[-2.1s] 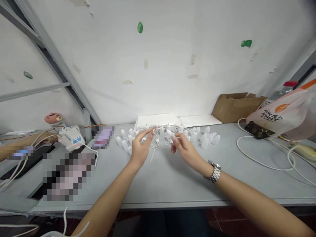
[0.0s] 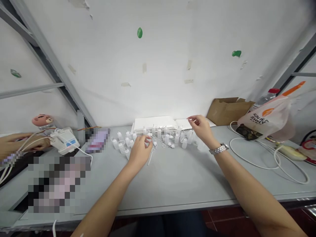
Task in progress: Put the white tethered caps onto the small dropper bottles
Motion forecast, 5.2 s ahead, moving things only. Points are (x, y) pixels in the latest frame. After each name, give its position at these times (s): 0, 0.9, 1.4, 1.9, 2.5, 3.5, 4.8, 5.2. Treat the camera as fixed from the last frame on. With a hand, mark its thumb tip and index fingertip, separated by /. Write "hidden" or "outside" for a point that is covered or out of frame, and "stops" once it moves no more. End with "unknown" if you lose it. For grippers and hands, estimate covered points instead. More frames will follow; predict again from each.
small translucent dropper bottle: hidden (211, 142) (213, 118) (171, 144) (166, 146) (165, 148) (168, 145) (168, 139)
white plastic ring tether: hidden hidden hidden (151, 141) (159, 143) (161, 144) (163, 143) hidden
left hand: (151, 141)/(151, 139) (149, 147)/(150, 145) (154, 146)/(149, 149) (153, 139)/(150, 143) (159, 141)/(157, 145) (162, 143)/(164, 142) (162, 142)/(164, 143) (155, 137)/(155, 136)
right hand: (190, 119)/(188, 119) (210, 144)/(211, 142) (207, 119)/(211, 119) (171, 142)/(173, 144) (165, 149)/(166, 151) (163, 152)/(164, 152) (166, 148)/(166, 147) (170, 144)/(167, 144)

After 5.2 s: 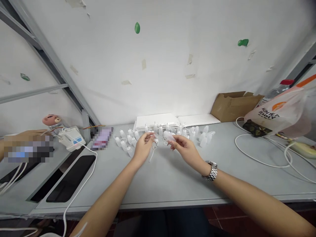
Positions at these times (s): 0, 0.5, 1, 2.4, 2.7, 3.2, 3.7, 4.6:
small translucent dropper bottle: (168, 136) (169, 136) (168, 137) (168, 138) (167, 140) (168, 141) stops
small white cap: hidden hidden (155, 139) (156, 134) (159, 138) (161, 141) (161, 142) (164, 144)
left hand: (156, 135)/(156, 134) (159, 142)/(160, 140) (156, 142)/(157, 140) (158, 136)/(157, 132) (159, 139)/(161, 134) (161, 141)/(162, 137) (159, 143)/(162, 140) (162, 144)/(165, 148)

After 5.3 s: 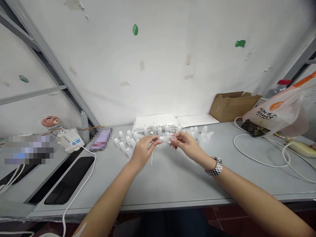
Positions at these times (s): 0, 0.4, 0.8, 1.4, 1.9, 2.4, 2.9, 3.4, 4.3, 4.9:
small translucent dropper bottle: (166, 140) (163, 145) (163, 144) (165, 140) (165, 139) (165, 140) (165, 140) (165, 140) (166, 142) (165, 144)
white plastic ring tether: hidden (162, 143) (155, 140) (153, 137) (157, 140) stops
small white cap: (161, 140) (156, 145) (157, 144) (159, 139) (159, 138) (159, 137) (159, 138) (159, 138) (161, 138) (160, 142)
left hand: (157, 141)/(160, 138) (157, 137)/(161, 136) (151, 133)/(153, 132) (147, 131)/(151, 134) (150, 133)/(154, 133) (151, 133)/(155, 134) (151, 133)/(155, 134) (153, 135)/(157, 135) (153, 134)/(157, 134) (157, 137)/(159, 138)
right hand: (171, 139)/(172, 139) (167, 147)/(168, 146) (168, 145)/(168, 145) (170, 142)/(171, 141) (170, 141)/(171, 141) (170, 141)/(170, 140) (170, 141)/(170, 141) (170, 141)/(170, 141) (167, 145)/(166, 145) (166, 147)/(167, 150)

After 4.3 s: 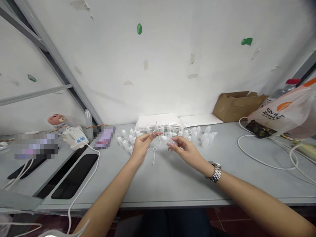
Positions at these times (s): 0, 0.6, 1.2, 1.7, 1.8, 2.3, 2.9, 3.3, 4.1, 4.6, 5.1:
small translucent dropper bottle: (169, 141) (168, 144) (158, 132) (150, 136) (150, 136) hidden hidden hidden hidden hidden hidden
small translucent dropper bottle: (212, 137) (212, 137) (212, 137) (212, 137) (212, 137) (212, 137) (212, 137) (213, 134) (169, 137) (166, 141) (167, 141)
white plastic ring tether: (154, 155) (154, 155) (154, 155) (154, 155) (154, 155) (154, 155) (154, 155) (154, 157) (159, 145) (164, 150) (164, 145)
small white cap: (164, 138) (163, 141) (154, 129) hidden hidden hidden hidden hidden hidden hidden hidden
left hand: (156, 133)/(160, 134) (160, 137)/(162, 137) (128, 124)/(129, 119) (123, 124)/(124, 121) (123, 124)/(124, 121) (146, 131)/(147, 131) (149, 145)/(150, 146) (156, 149)/(153, 148) (161, 144)/(158, 144) (161, 139)/(163, 140) (163, 141)/(164, 139)
right hand: (169, 144)/(169, 145) (169, 146)/(169, 149) (156, 136)/(159, 135) (149, 140)/(153, 137) (149, 140)/(153, 134) (185, 123)/(182, 118) (222, 134)/(213, 133) (216, 138)/(214, 139) (175, 136)/(173, 133) (169, 141)/(169, 140) (170, 142)/(170, 139)

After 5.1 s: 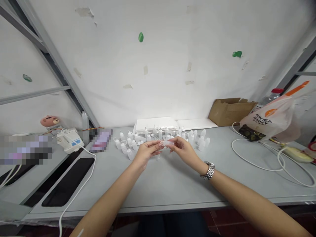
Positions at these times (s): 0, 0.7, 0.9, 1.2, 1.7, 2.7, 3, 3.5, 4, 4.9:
small translucent dropper bottle: (167, 144) (168, 139) (174, 137) (179, 132) (180, 131) (172, 136) (170, 138) (167, 144) (169, 142) (168, 145)
small white cap: hidden hidden hidden hidden (172, 143) (156, 137) (153, 134) (162, 144) (164, 141) (161, 145)
left hand: (162, 144)/(162, 142) (153, 135)/(156, 137) (151, 142)/(151, 139) (163, 150)/(166, 145) (174, 153)/(178, 148) (157, 137)/(155, 135) (153, 134)/(152, 131) (162, 144)/(163, 141) (162, 144)/(164, 138) (159, 145)/(163, 146)
right hand: (168, 145)/(168, 143) (172, 140)/(170, 145) (177, 136)/(174, 141) (182, 132)/(179, 137) (183, 131)/(179, 136) (177, 137)/(175, 140) (176, 138)/(174, 141) (171, 144)/(169, 146) (171, 144)/(171, 142) (170, 145)/(169, 145)

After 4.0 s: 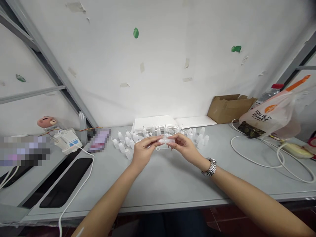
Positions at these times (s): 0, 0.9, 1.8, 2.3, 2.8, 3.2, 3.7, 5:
small translucent dropper bottle: (167, 141) (165, 144) (166, 145) (169, 141) (165, 153) (168, 139) stops
small white cap: (161, 140) (160, 144) (161, 145) (165, 141) (160, 155) (163, 139) stops
left hand: (160, 143)/(162, 137) (157, 144)/(162, 145) (158, 147)/(164, 146) (157, 138)/(160, 137) (158, 140)/(158, 136) (152, 134)/(154, 134) (153, 135)/(156, 137) (154, 135)/(156, 137)
right hand: (169, 143)/(169, 141) (168, 143)/(167, 144) (169, 138)/(174, 150) (172, 134)/(175, 147) (166, 143)/(170, 158) (173, 134)/(174, 146) (171, 138)/(172, 145) (172, 136)/(174, 145)

